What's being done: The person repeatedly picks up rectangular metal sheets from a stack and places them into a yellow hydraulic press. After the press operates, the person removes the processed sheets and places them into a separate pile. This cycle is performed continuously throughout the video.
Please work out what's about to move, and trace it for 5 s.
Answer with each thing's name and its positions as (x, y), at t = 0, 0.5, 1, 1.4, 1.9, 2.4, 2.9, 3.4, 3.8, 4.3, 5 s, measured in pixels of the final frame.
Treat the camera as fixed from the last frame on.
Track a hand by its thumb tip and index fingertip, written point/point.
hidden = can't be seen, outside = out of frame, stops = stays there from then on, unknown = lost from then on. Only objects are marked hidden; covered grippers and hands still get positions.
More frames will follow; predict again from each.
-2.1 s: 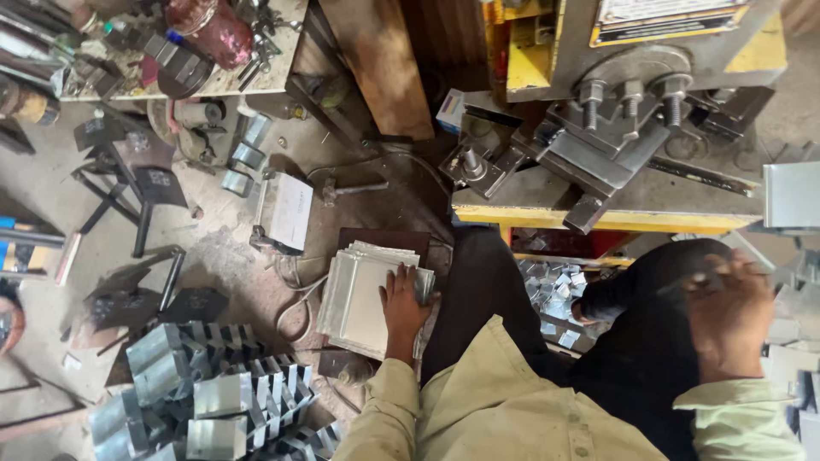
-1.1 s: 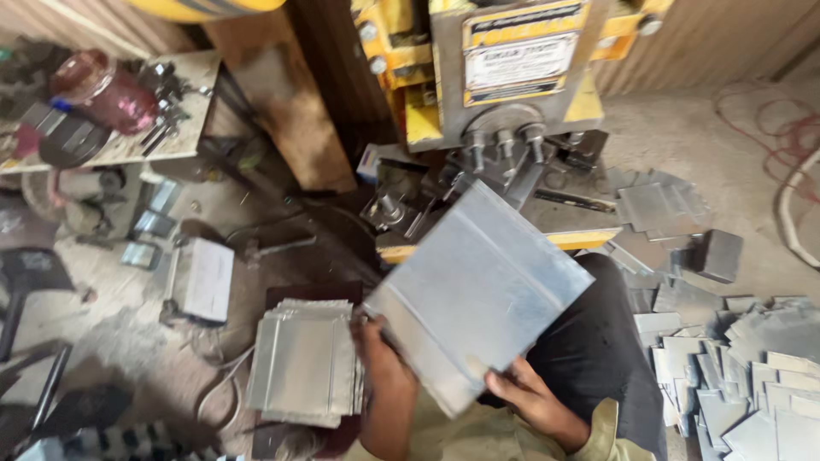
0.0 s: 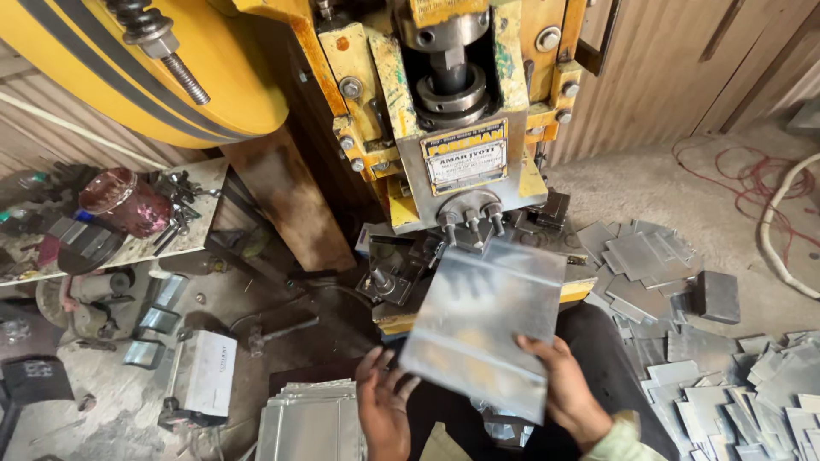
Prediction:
ribbed metal sheet: (487, 323) (510, 335) (517, 300) (522, 296) (511, 347) (519, 375) (537, 375) (493, 308) (494, 297) (498, 303) (516, 299)
left hand: (370, 373)/(374, 351) (455, 362)/(452, 344) (454, 325)/(462, 321) (456, 317)/(467, 313) (429, 361)/(436, 343) (470, 443)/(462, 412) (474, 446)/(462, 404) (466, 364)/(458, 339) (465, 353)/(455, 327) (440, 351)/(454, 328) (458, 326)/(461, 309)
right hand: (523, 341)/(513, 336) (619, 328)/(571, 319) (579, 307)/(575, 290) (582, 301)/(577, 285) (583, 307)/(559, 310) (610, 392)/(558, 377) (578, 400)/(568, 383) (529, 334)/(519, 328) (527, 320)/(520, 314) (533, 325)/(524, 320) (589, 330)/(578, 311)

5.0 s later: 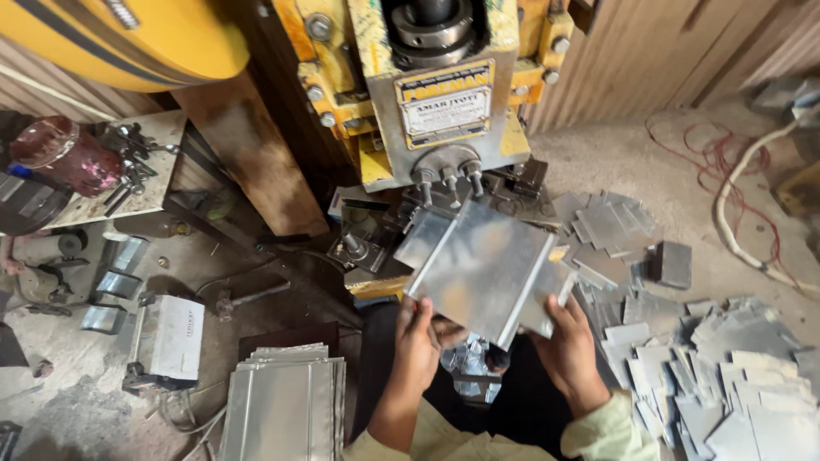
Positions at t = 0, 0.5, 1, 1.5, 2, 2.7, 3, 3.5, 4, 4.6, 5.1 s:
ribbed metal sheet: (484, 269) (487, 263) (487, 295) hidden hidden hidden hidden hidden hidden hidden hidden
ribbed metal sheet: (282, 412) (282, 412) (282, 412) (282, 412) (271, 429) (255, 385) (400, 319) (453, 295) (453, 278) (488, 339) (494, 268)
left hand: (425, 297)/(429, 279) (431, 291)/(435, 280) (434, 331)/(432, 310) (340, 356)/(333, 345) (344, 400)/(321, 378) (203, 419)/(198, 411) (282, 363)/(287, 354) (364, 357)/(366, 331) (351, 355)/(365, 338) (398, 322)/(406, 308) (418, 290)/(427, 280)
right hand: (555, 299)/(545, 280) (554, 278)/(547, 265) (559, 308)/(547, 305) (645, 271)/(638, 271) (581, 293)/(580, 290) (526, 316)/(515, 309) (470, 415)/(446, 377) (500, 325)/(502, 299) (494, 295)/(491, 274) (552, 288)/(519, 291) (547, 302)/(539, 283)

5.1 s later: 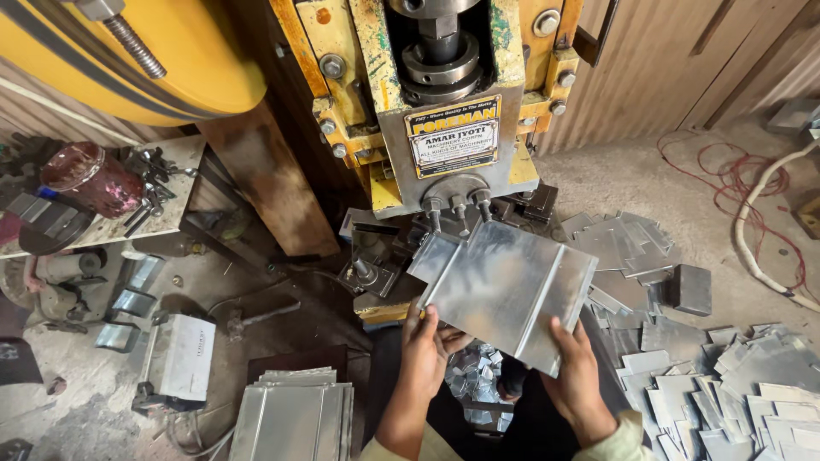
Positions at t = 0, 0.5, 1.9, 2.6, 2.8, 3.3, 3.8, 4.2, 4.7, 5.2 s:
ribbed metal sheet: (505, 289) (503, 281) (469, 292) (468, 299) (490, 343) (494, 312) (494, 286) (495, 287) (510, 337) (634, 289)
left hand: (428, 307)/(437, 298) (431, 303)/(439, 289) (425, 338)/(424, 308) (391, 325)/(422, 309) (382, 328)/(426, 323) (440, 341)/(433, 313) (446, 317)/(444, 300) (447, 318)/(449, 305) (444, 355)/(447, 334) (380, 353)/(411, 338)
right hand: (557, 322)/(550, 303) (558, 309)/(553, 290) (513, 304)/(516, 276) (518, 310)/(519, 283) (547, 321)/(532, 299) (547, 367)/(554, 324) (574, 322)/(546, 304) (576, 320)/(545, 300) (603, 344)/(572, 330) (701, 300)/(687, 284)

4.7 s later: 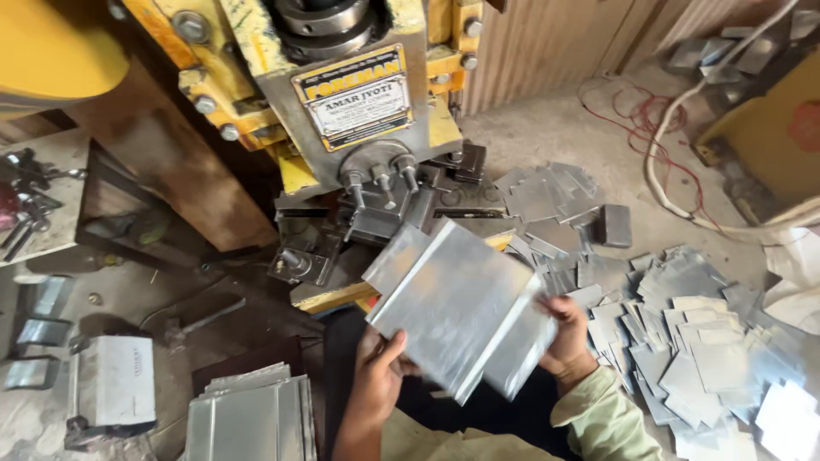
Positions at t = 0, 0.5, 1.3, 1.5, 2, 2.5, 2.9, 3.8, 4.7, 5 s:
ribbed metal sheet: (461, 307) (577, 242) hidden hidden hidden hidden hidden hidden hidden hidden
ribbed metal sheet: (247, 426) (247, 426) (244, 433) (242, 434) (359, 328) (412, 290) (409, 279) (449, 286) (443, 263) (446, 319)
left hand: (400, 335)/(401, 313) (334, 345)/(365, 324) (302, 403)/(282, 383) (254, 413)/(242, 399) (270, 385)/(263, 373) (335, 364)/(351, 344) (313, 362)/(337, 342) (391, 316)/(404, 300) (377, 289)/(397, 288) (342, 314)/(371, 301)
right hand: (550, 298)/(521, 290) (632, 244)/(619, 230) (557, 269)/(550, 268) (554, 271)/(545, 271) (437, 397)/(416, 375) (459, 311)/(458, 287) (460, 290)/(459, 267) (546, 296)/(516, 280) (503, 255)/(498, 243) (499, 271)/(486, 262)

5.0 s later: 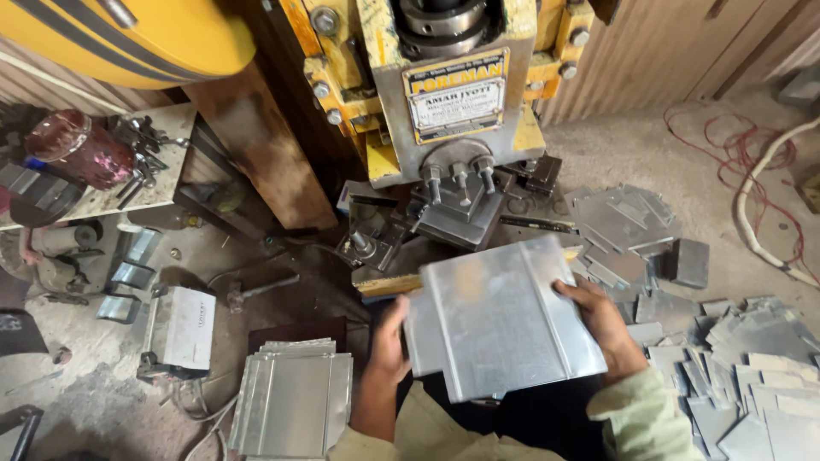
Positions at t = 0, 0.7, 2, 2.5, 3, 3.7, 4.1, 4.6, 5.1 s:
ribbed metal sheet: (502, 320) (472, 287) (494, 280) (500, 259) (502, 264) (514, 366) (629, 225) (611, 220) (611, 220)
ribbed metal sheet: (292, 405) (292, 405) (292, 405) (292, 405) (292, 405) (292, 405) (292, 405) (290, 408) (417, 330)
left hand: (396, 299)/(424, 292) (433, 348)/(431, 319) (443, 313)/(439, 289) (443, 285)/(450, 282) (444, 287)/(455, 277) (437, 331)/(445, 316) (354, 338)/(355, 326) (344, 381)/(336, 357) (305, 358)/(297, 349)
right hand: (559, 283)/(545, 273) (511, 299)/(496, 294) (615, 270)/(557, 261) (568, 268)/(559, 255) (569, 267)/(560, 254) (567, 346)/(553, 335) (646, 303)/(652, 305) (653, 289)/(647, 281) (532, 363)/(502, 351)

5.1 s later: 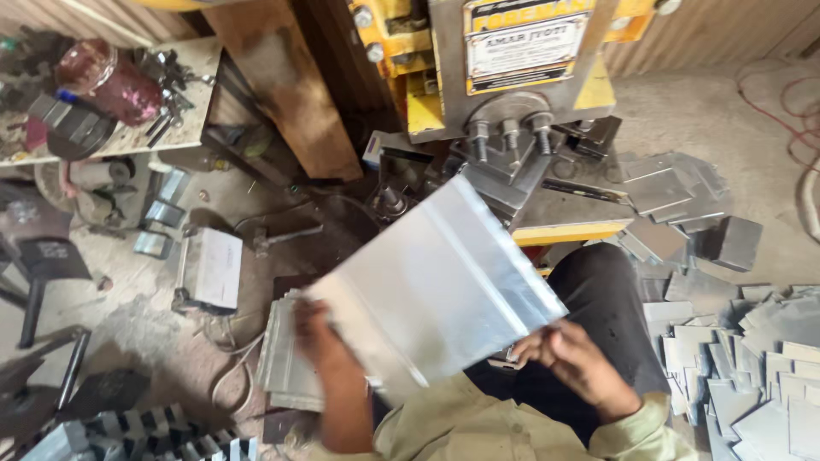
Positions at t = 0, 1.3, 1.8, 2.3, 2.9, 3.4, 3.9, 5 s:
ribbed metal sheet: (436, 289) (503, 263) (550, 243) (541, 227) (533, 241) (493, 263) (513, 228) (509, 227)
left hand: (320, 310)/(311, 300) (368, 285)/(386, 266) (459, 257)/(470, 245) (449, 239)/(464, 234) (411, 228)/(444, 233) (422, 298)/(424, 276) (454, 275)/(457, 263) (444, 258)/(466, 242)
right hand: (556, 332)/(523, 317) (549, 270)/(547, 246) (660, 280)/(612, 248) (617, 241)/(602, 225) (602, 247)/(598, 236) (633, 267)/(561, 253) (573, 261)/(544, 248) (571, 248)/(538, 246)

